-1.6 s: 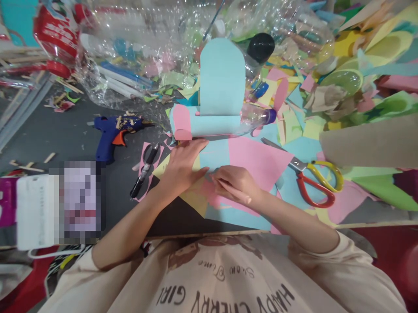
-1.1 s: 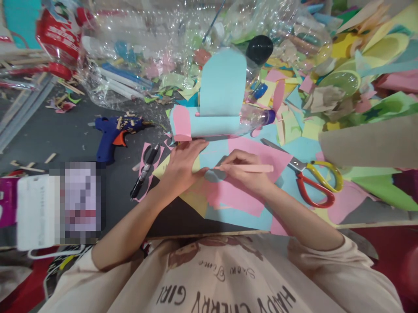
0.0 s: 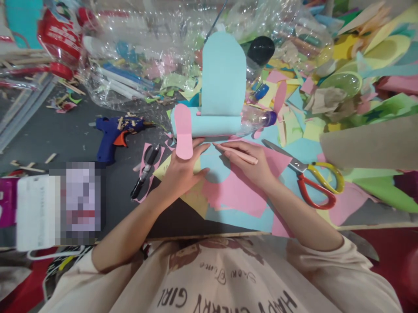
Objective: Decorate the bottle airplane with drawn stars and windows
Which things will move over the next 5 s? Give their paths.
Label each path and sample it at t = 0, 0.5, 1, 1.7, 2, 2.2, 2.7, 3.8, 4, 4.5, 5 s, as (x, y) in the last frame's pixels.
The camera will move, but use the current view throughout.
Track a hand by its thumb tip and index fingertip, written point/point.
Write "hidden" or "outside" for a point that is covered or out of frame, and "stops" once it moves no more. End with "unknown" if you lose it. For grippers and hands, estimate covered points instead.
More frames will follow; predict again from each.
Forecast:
pink marker pen: (238, 154) (237, 157) (236, 164) (234, 175) (233, 176) (240, 163) (240, 153) (246, 159) (250, 160) (252, 164) (253, 163)
right hand: (224, 152)/(217, 149) (224, 155)/(217, 155) (221, 162)/(216, 165) (218, 175)/(214, 180) (216, 179)/(214, 182) (225, 162)/(220, 164) (226, 151)/(221, 149) (229, 156)/(232, 164) (232, 159)/(239, 168) (238, 164)/(239, 174) (242, 162)/(242, 171)

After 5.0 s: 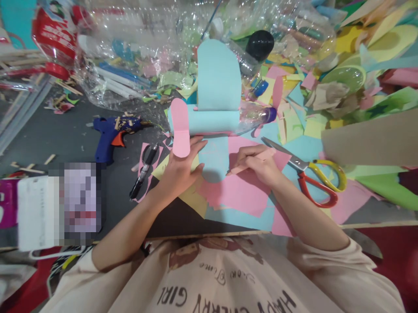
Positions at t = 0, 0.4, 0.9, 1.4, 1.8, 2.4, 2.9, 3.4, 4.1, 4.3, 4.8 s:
pink marker pen: (252, 162) (227, 162) (226, 164) (238, 170) (246, 172) (251, 172) (251, 156) (240, 148) (239, 148) (238, 150) (237, 155)
right hand: (241, 160)/(241, 170) (216, 164)/(213, 161) (214, 165)/(209, 163) (222, 170)/(221, 175) (230, 174)/(242, 179) (234, 173)/(251, 177) (238, 150)/(229, 153) (221, 143)/(221, 148) (220, 145)/(221, 149) (220, 148)/(219, 151) (218, 152)/(218, 159)

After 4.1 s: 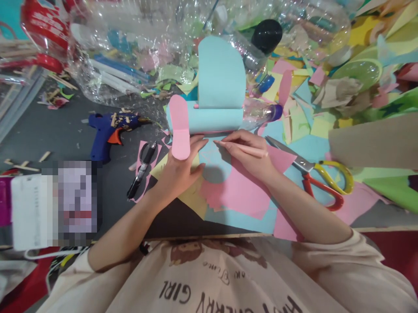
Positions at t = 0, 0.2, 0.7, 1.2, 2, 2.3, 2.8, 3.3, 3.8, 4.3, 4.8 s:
right hand: (222, 144)/(223, 148) (222, 147)/(220, 150) (219, 152)/(220, 158) (224, 147)/(221, 151) (224, 149)/(224, 156) (223, 148)/(227, 156) (222, 149)/(226, 158) (224, 146)/(228, 155) (226, 146)/(229, 153) (223, 149)/(225, 157) (228, 145)/(231, 153)

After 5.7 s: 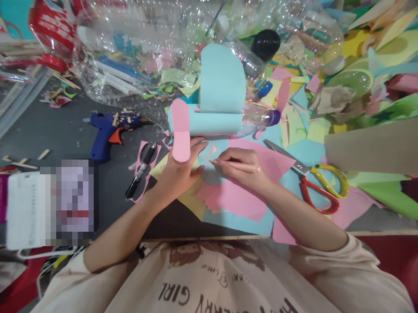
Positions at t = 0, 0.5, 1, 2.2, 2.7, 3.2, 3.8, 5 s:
pink marker pen: (236, 165) (240, 159) (237, 165) (239, 163) (241, 160) (242, 158) (239, 165) (242, 162)
right hand: (218, 162)/(220, 171) (222, 155)/(224, 162) (217, 160)/(221, 169) (221, 160)/(224, 167) (221, 159)/(224, 165) (224, 154)/(227, 161) (222, 162)/(227, 170) (220, 159)/(226, 168)

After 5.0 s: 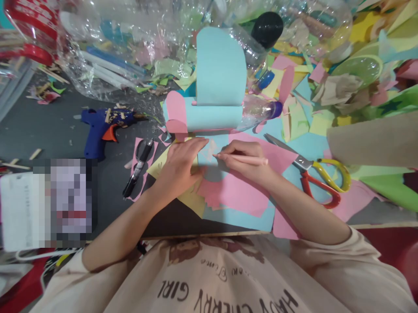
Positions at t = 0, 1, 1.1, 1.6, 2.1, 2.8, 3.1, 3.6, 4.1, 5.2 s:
pink marker pen: (242, 158) (244, 155) (243, 157) (244, 155) (246, 155) (242, 161) (247, 153) (241, 163) (246, 153) (248, 152)
right hand: (219, 156)/(226, 164) (222, 151)/(229, 160) (221, 154)/(229, 163) (222, 152)/(228, 160) (223, 152)/(228, 161) (220, 160)/(228, 168) (224, 149)/(228, 157) (221, 160)/(227, 169) (224, 150)/(228, 157) (226, 149)/(230, 148)

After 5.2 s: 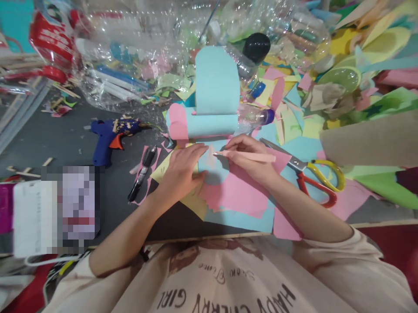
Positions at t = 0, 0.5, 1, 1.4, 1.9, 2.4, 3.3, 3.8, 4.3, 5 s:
pink marker pen: (246, 156) (245, 162) (243, 167) (247, 162) (244, 169) (246, 164) (247, 165) (250, 162) (247, 164) (241, 170)
left hand: (203, 169)/(208, 150) (204, 170)/(209, 149) (203, 170)/(209, 150) (204, 170)/(209, 149) (203, 170)/(210, 149) (204, 170)/(210, 150) (204, 171)/(209, 149) (204, 172)/(209, 150) (207, 178)/(213, 151) (200, 166)/(207, 148)
right hand: (225, 153)/(229, 153) (224, 158)/(227, 161) (222, 166)/(226, 171) (224, 158)/(230, 164) (222, 168)/(227, 173) (224, 160)/(230, 167) (225, 161)/(231, 169) (228, 159)/(233, 166) (225, 161)/(226, 161) (221, 169)/(224, 171)

